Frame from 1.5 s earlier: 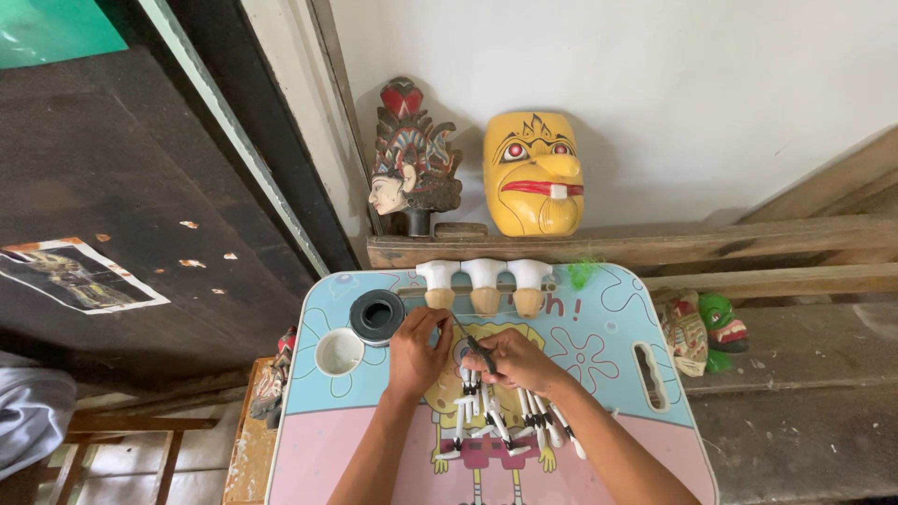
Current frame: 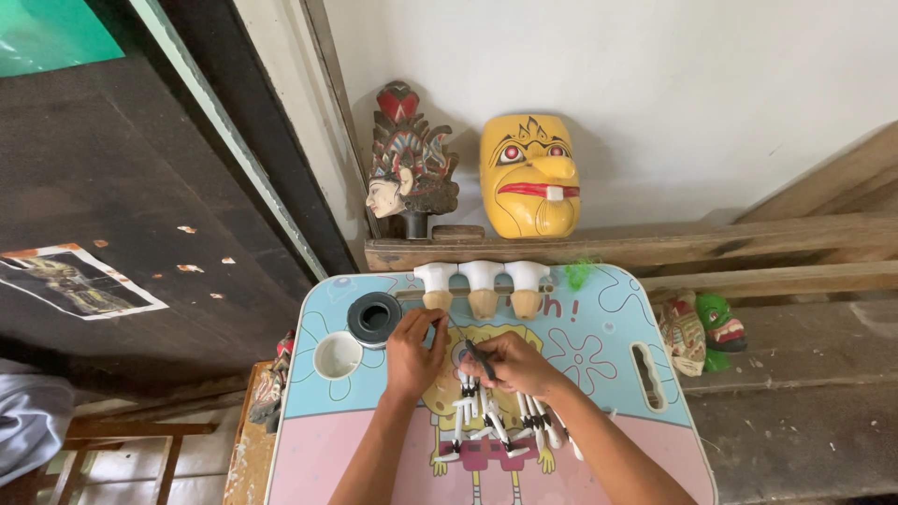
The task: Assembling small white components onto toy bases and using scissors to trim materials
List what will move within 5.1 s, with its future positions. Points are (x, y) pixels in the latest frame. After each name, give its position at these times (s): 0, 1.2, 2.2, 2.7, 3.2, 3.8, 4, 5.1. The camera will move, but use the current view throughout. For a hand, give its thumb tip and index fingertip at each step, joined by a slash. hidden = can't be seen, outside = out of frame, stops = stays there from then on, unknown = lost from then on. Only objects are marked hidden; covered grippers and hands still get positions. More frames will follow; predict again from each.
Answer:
black-handled scissors: (477, 356) (480, 357) (480, 358) (495, 337) (520, 329) (519, 334) stops
thin green fishing line: hidden hidden hidden (458, 322) (473, 320) (478, 322) (474, 323) (478, 329)
left hand: (443, 318)/(445, 316) (441, 318)/(445, 320) (442, 319)/(444, 325) (439, 318)/(443, 321) (440, 318)/(441, 319) (442, 320)/(445, 317) (442, 318)/(444, 315) (474, 333)/(476, 333)
right hand: (460, 370)/(464, 373) (464, 371)/(463, 374) (464, 371)/(462, 373) (476, 347)/(474, 324) (520, 339)/(516, 323) (524, 341)/(517, 326) (518, 348)/(513, 334) (489, 340)/(504, 332)

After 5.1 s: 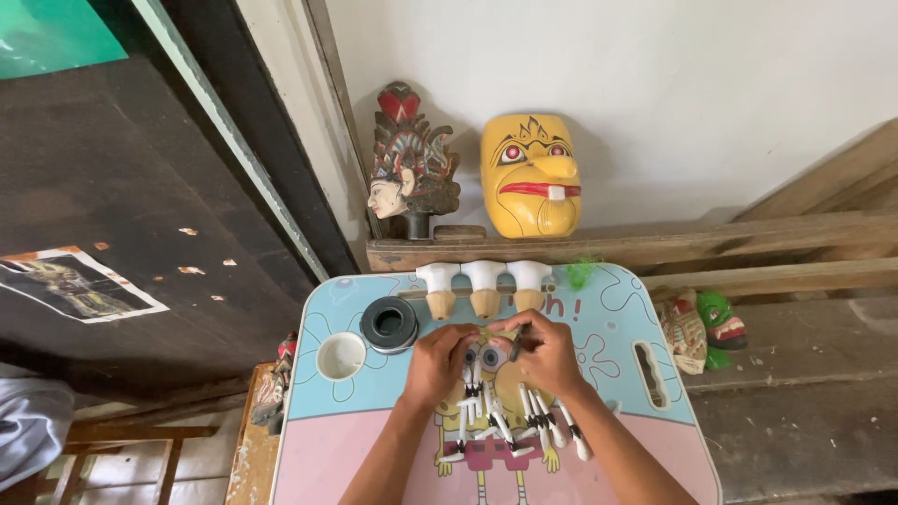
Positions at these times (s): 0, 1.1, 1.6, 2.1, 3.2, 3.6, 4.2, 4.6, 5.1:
black-handled scissors: (519, 339) (540, 324) (549, 319) (568, 307) (568, 307) (527, 335) (495, 356) stops
thin green fishing line: (481, 331) (493, 322) (490, 324) (508, 320) (500, 311) (476, 317) (465, 318) stops
left hand: (477, 334)/(479, 335) (461, 327)/(459, 323) (464, 329)/(446, 320) (463, 333)/(463, 330) (453, 318)/(454, 318) (454, 318)/(457, 318) (452, 318)/(453, 316) (459, 321)/(460, 319) (463, 324)/(463, 321)
right hand: (492, 342)/(507, 333) (525, 325)/(537, 324) (530, 322)/(543, 318) (555, 315)/(560, 303) (552, 310)/(562, 300) (529, 344)/(514, 363) (488, 355)/(498, 380) (494, 351)/(494, 380) (486, 351)/(495, 378)

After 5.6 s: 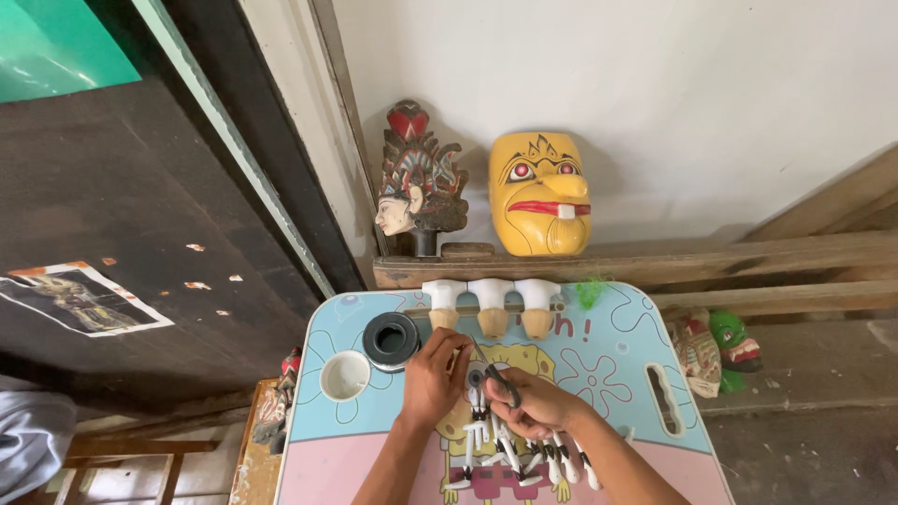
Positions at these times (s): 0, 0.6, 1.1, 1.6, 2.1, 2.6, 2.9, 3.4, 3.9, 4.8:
black-handled scissors: (497, 379) (496, 380) (496, 381) (497, 382) (496, 382) (497, 379) (497, 380) (535, 347) (526, 348) (532, 356)
left hand: (469, 346)/(469, 344) (470, 346)/(467, 346) (469, 346)/(469, 344) (467, 348)/(455, 311) (473, 348)/(471, 319) (466, 353)/(480, 357) (463, 355)/(482, 354) (473, 349)/(478, 336) (461, 349)/(454, 332) (467, 352)/(476, 348)
right hand: (487, 380)/(515, 410) (485, 388)/(516, 417) (483, 391)/(518, 417) (484, 389)/(513, 414) (486, 391)/(511, 413) (486, 385)/(508, 412) (485, 387)/(517, 417) (507, 352)/(509, 347) (507, 356)/(512, 337) (508, 354)/(513, 348)

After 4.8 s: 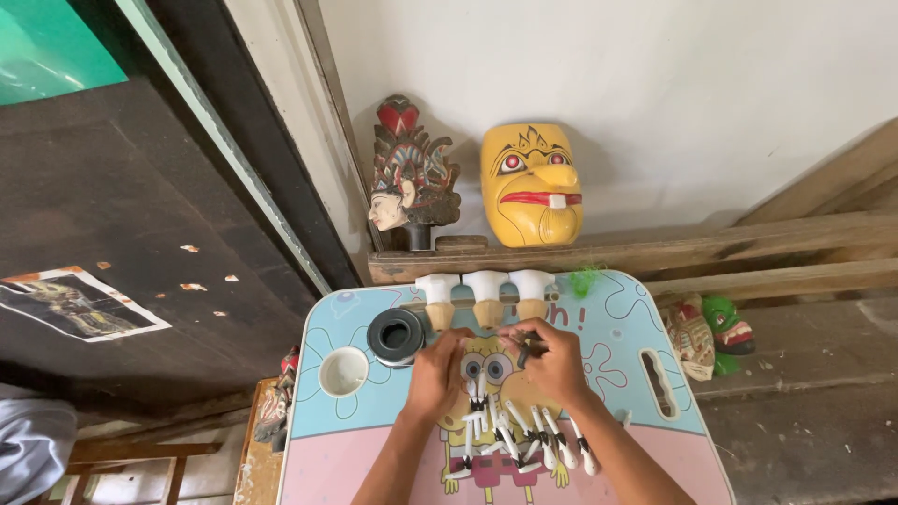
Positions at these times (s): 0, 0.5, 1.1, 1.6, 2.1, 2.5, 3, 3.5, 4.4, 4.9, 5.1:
black-handled scissors: (526, 345) (520, 362) (529, 348) (534, 340) (561, 325) (563, 322) (567, 319) (568, 319) (523, 362) (500, 369) (497, 363)
left hand: (462, 343)/(471, 339) (470, 355)/(479, 353) (474, 344)/(460, 332) (462, 342)/(444, 324) (458, 349)/(448, 344) (470, 342)/(468, 344) (448, 329)/(451, 330) (446, 329)/(449, 330) (450, 330)/(453, 329) (458, 332)/(460, 331) (461, 334)/(463, 333)
right hand: (502, 344)/(508, 337) (485, 370)/(495, 346) (503, 350)/(511, 343) (510, 332)/(518, 334) (541, 318)/(550, 321) (542, 320)/(552, 323) (544, 326)/(551, 320) (545, 327)/(551, 317) (521, 351)/(516, 390) (501, 360)/(508, 401) (492, 356)/(501, 393)

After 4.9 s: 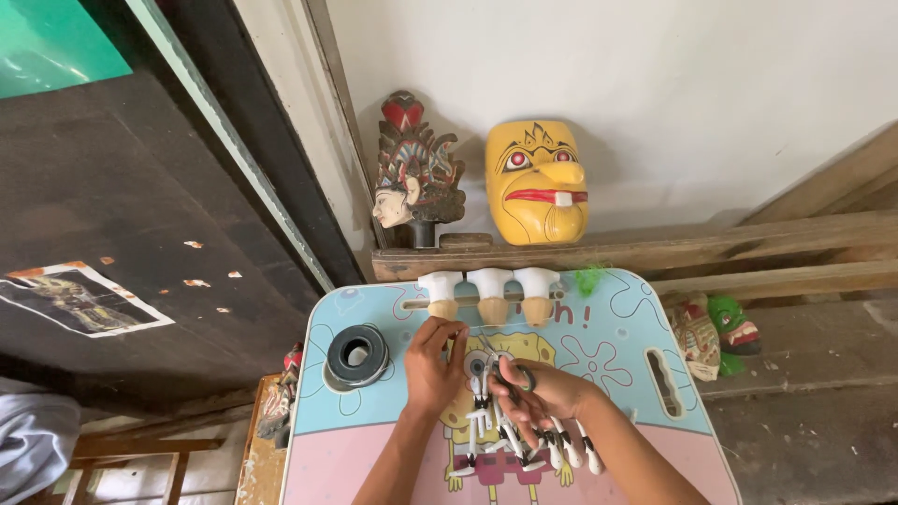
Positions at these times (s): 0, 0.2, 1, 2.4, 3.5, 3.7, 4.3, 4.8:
right hand: (506, 359)/(512, 400) (497, 355)/(506, 392) (485, 368)/(522, 409) (486, 372)/(521, 402) (477, 373)/(523, 407) (478, 372)/(523, 407) (477, 374)/(507, 397) (480, 379)/(524, 410)

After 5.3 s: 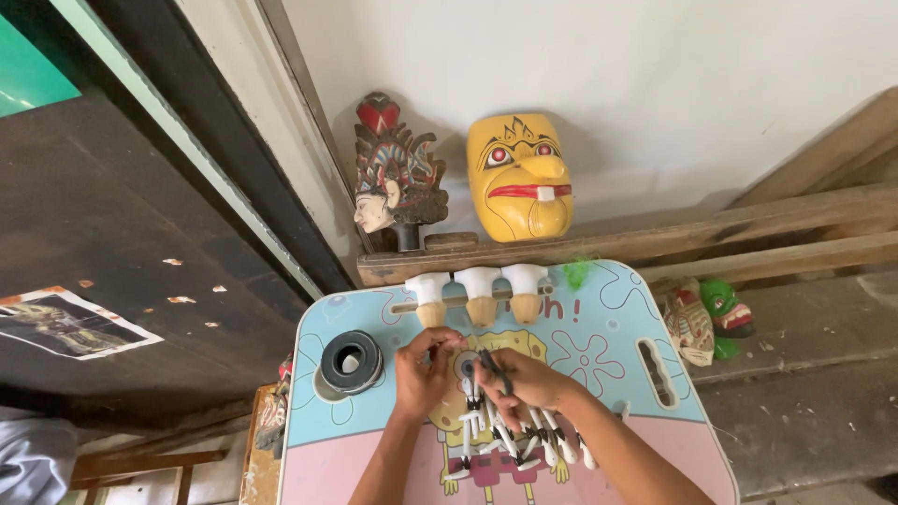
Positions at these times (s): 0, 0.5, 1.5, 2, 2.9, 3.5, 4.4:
black-handled scissors: (490, 366) (486, 361) (518, 337) (521, 340) (511, 351) (537, 331) (557, 319)
thin green fishing line: (462, 339) (467, 338) (474, 327) (482, 335) (478, 342) (487, 328) (492, 318)
left hand: (453, 341)/(459, 337) (460, 338)/(461, 340) (441, 331)/(442, 320) (461, 344)/(468, 340) (468, 349)/(476, 345) (457, 335)/(456, 334) (445, 329)/(444, 326)
right hand: (473, 375)/(504, 398) (474, 365)/(480, 346) (530, 347)/(514, 333) (503, 343)/(505, 333) (487, 352)/(498, 350) (527, 331)/(532, 323) (540, 316)/(553, 318)

